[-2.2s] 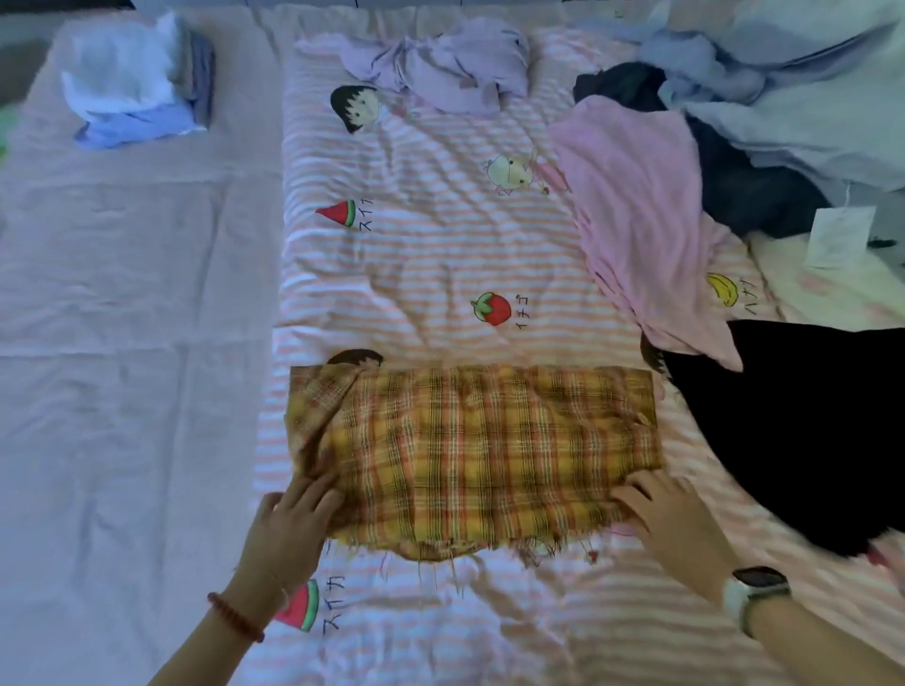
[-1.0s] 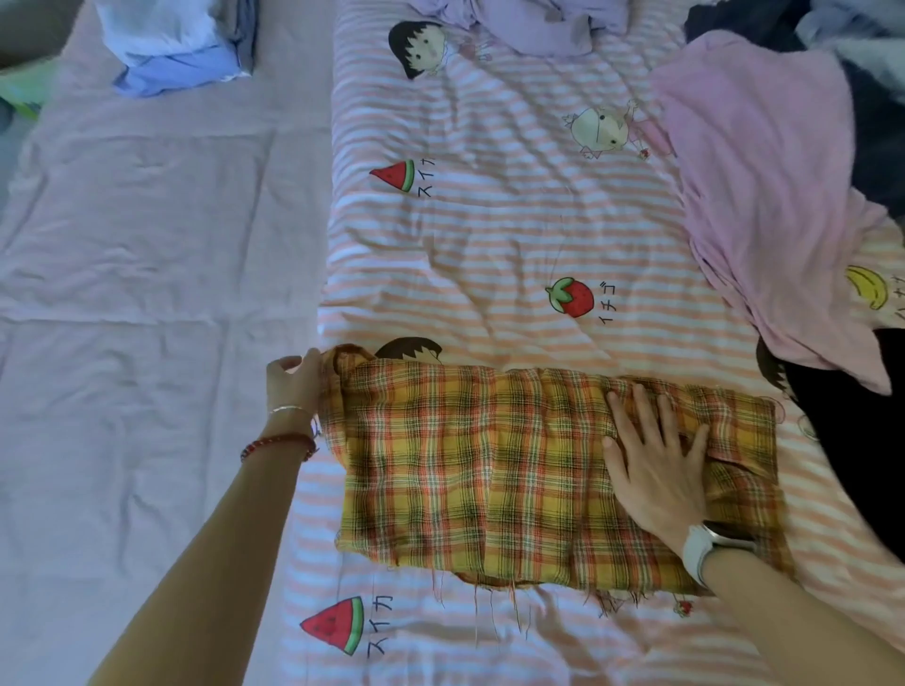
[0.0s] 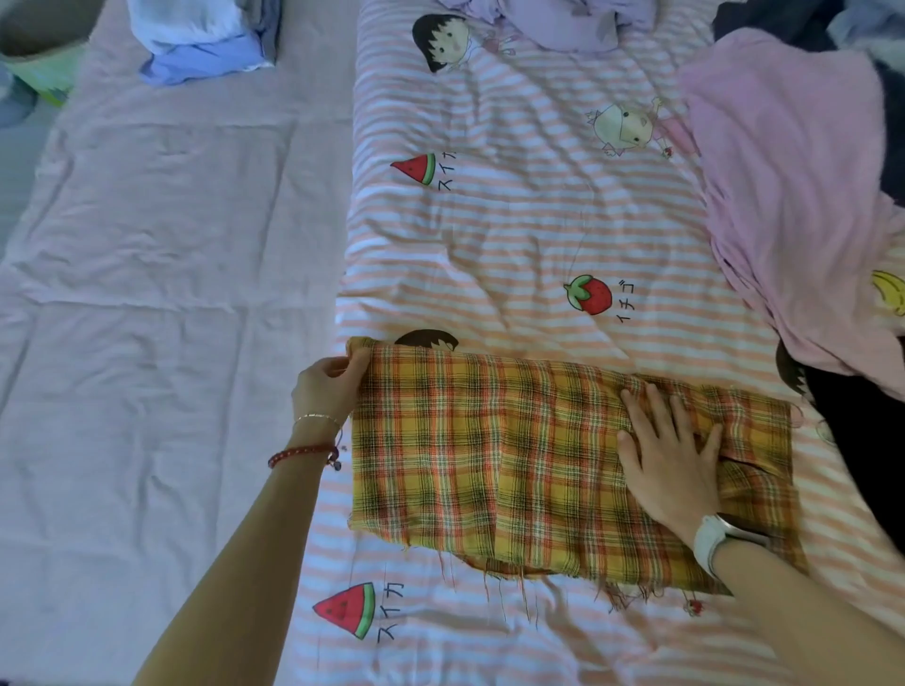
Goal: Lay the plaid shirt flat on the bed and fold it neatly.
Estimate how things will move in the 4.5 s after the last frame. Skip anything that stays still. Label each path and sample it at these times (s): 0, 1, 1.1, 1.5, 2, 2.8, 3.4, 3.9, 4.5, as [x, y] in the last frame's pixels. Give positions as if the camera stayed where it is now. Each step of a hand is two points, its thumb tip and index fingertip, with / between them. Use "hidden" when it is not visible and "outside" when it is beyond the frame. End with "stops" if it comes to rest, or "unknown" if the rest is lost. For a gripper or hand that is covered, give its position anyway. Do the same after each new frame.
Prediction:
yellow plaid shirt: [568, 470] [530, 468] [523, 470] [515, 458] [506, 455] [538, 462] [491, 471] [449, 447] [445, 451]
left hand: [365, 348]/[356, 361] [588, 487]/[552, 432] [572, 489]/[530, 447] [715, 570]/[702, 495] [764, 592]/[789, 580] [712, 568]/[704, 490] [377, 422]/[427, 432] [393, 431]/[405, 443] [377, 429]/[370, 452]
right hand: [619, 431]/[627, 387] [750, 385]/[749, 398] [766, 374]/[759, 387] [752, 382]/[748, 375] [765, 363]/[753, 377] [755, 457]/[755, 426] [459, 422]/[461, 364] [492, 504]/[501, 449] [458, 549]/[476, 515]

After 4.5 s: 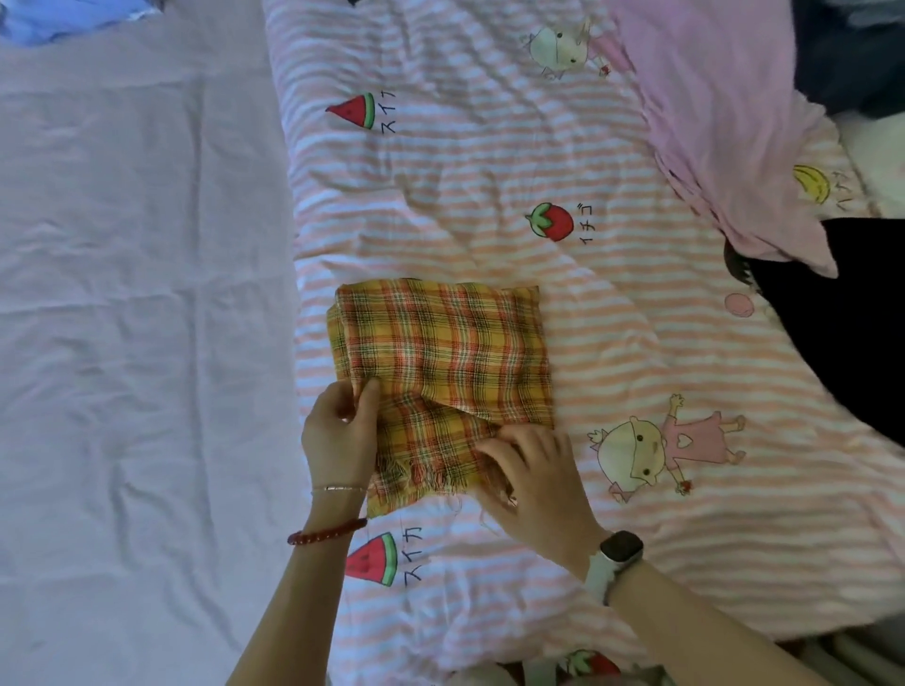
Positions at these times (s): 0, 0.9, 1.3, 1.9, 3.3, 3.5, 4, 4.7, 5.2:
yellow plaid shirt: [443, 389] [447, 396] [454, 391] [471, 382] [452, 389] [452, 389] [452, 389] [464, 397] [425, 517]
left hand: [372, 377]/[368, 402] [537, 341]/[531, 297] [517, 282]/[507, 277] [497, 322]/[498, 287] [453, 422]/[448, 365] [448, 447]/[438, 360] [420, 473]/[416, 380] [386, 360]/[382, 369] [308, 507]/[304, 514]
right hand: [473, 476]/[484, 442] [544, 527]/[545, 489] [596, 498]/[587, 489] [507, 484]/[499, 449] [490, 498]/[481, 456] [511, 551]/[501, 538] [525, 498]/[513, 459] [522, 349]/[530, 334] [498, 424]/[501, 389]

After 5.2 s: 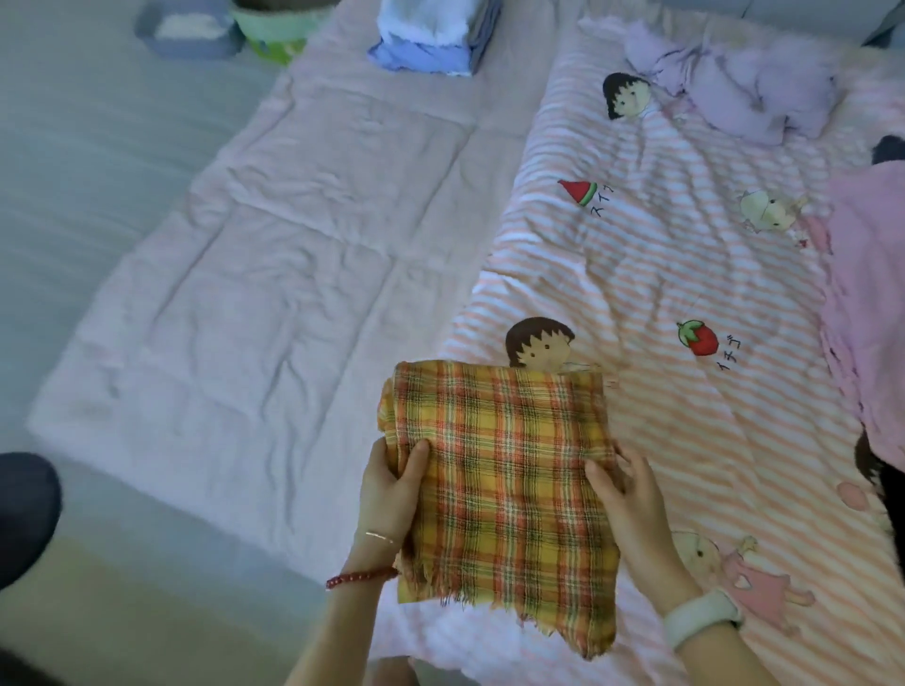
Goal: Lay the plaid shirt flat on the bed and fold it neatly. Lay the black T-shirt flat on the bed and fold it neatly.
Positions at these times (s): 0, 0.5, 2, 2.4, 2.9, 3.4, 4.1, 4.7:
yellow plaid shirt: [502, 492] [101, 604] outside outside outside outside outside outside
left hand: [422, 439]/[416, 442] [0, 576]/[16, 573] outside outside outside outside outside outside
right hand: [585, 459]/[596, 437] [188, 524]/[221, 489] outside outside outside outside outside/[440, 5] outside

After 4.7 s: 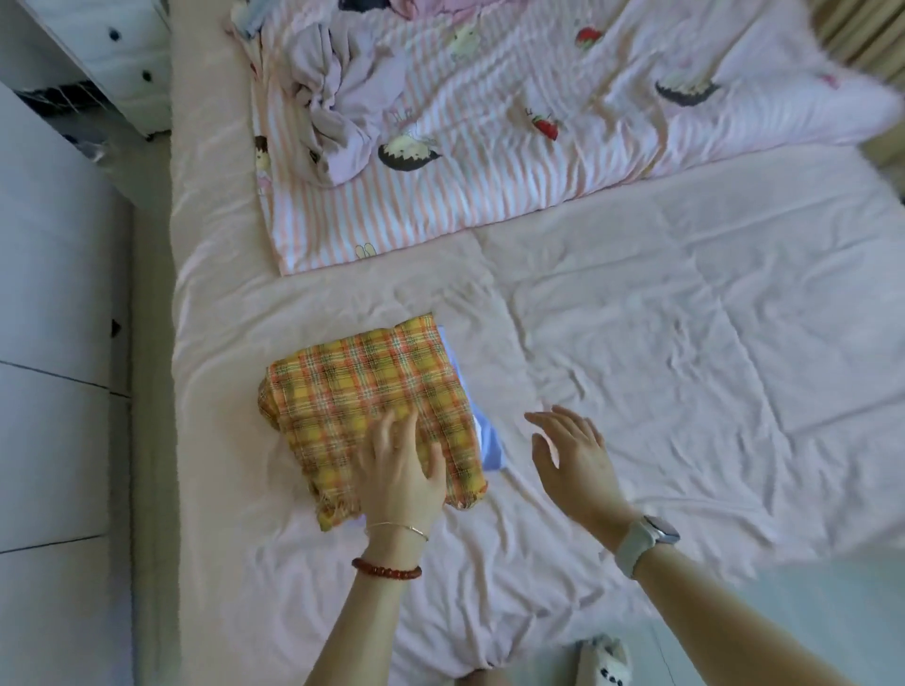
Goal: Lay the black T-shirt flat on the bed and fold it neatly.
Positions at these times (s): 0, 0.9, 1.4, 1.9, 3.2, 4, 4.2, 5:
left hand: [433, 444]/[414, 412] outside outside outside outside outside outside outside
right hand: [538, 440]/[527, 415] outside outside outside outside outside outside outside

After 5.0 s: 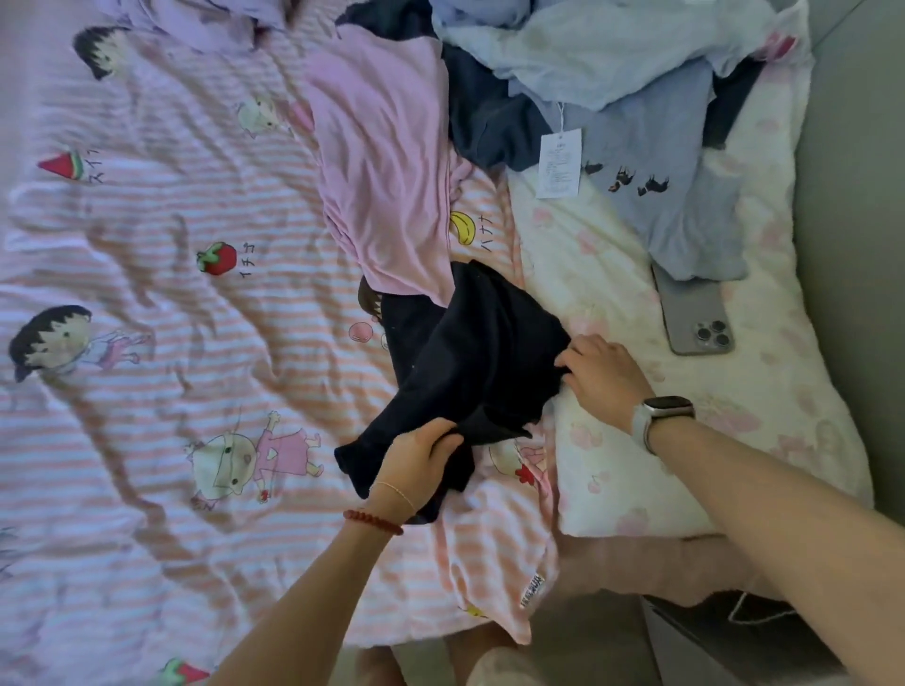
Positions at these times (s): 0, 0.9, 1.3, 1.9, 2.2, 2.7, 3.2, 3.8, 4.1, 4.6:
black collared T-shirt: [460, 375] outside outside [118, 425] [105, 423] [144, 444] [120, 461] [143, 457] [150, 451] [181, 449]

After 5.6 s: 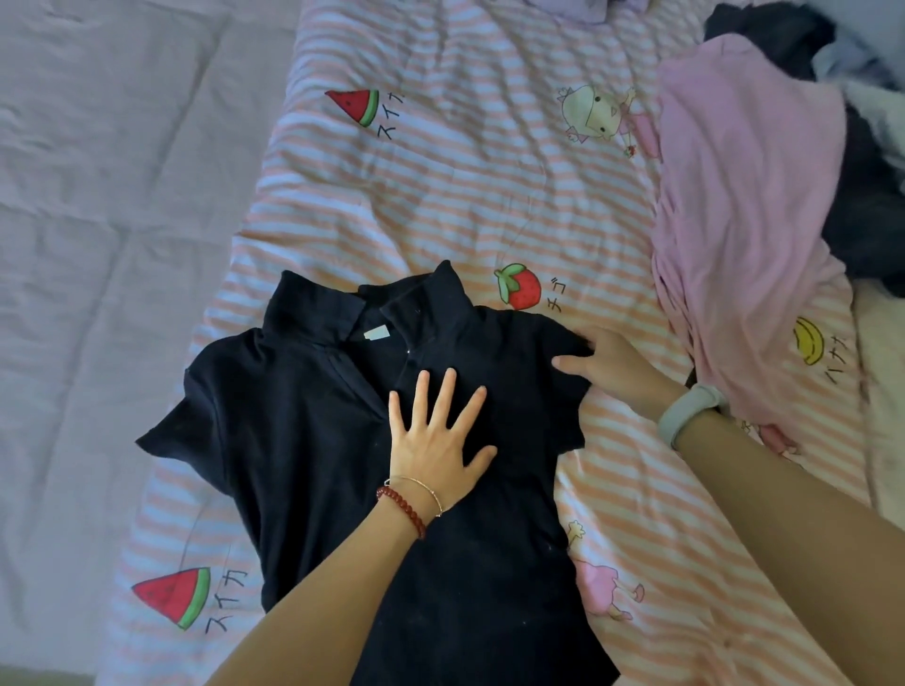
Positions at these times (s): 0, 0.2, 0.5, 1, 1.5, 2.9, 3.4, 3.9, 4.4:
left hand: [492, 442]/[479, 382] [471, 397]/[467, 367] [384, 356]/[397, 346] [215, 458]/[213, 465] [180, 434]/[189, 438] [224, 335]/[231, 332] [260, 345]/[241, 306] [291, 337]/[276, 319] [272, 390]/[261, 384]
right hand: [554, 358]/[552, 346] [534, 352]/[526, 316] [529, 371]/[510, 345] [396, 434]/[385, 390] [350, 442]/[335, 410] [291, 438]/[305, 431] [336, 411]/[341, 405] [440, 305]/[440, 301] [462, 346]/[465, 333]

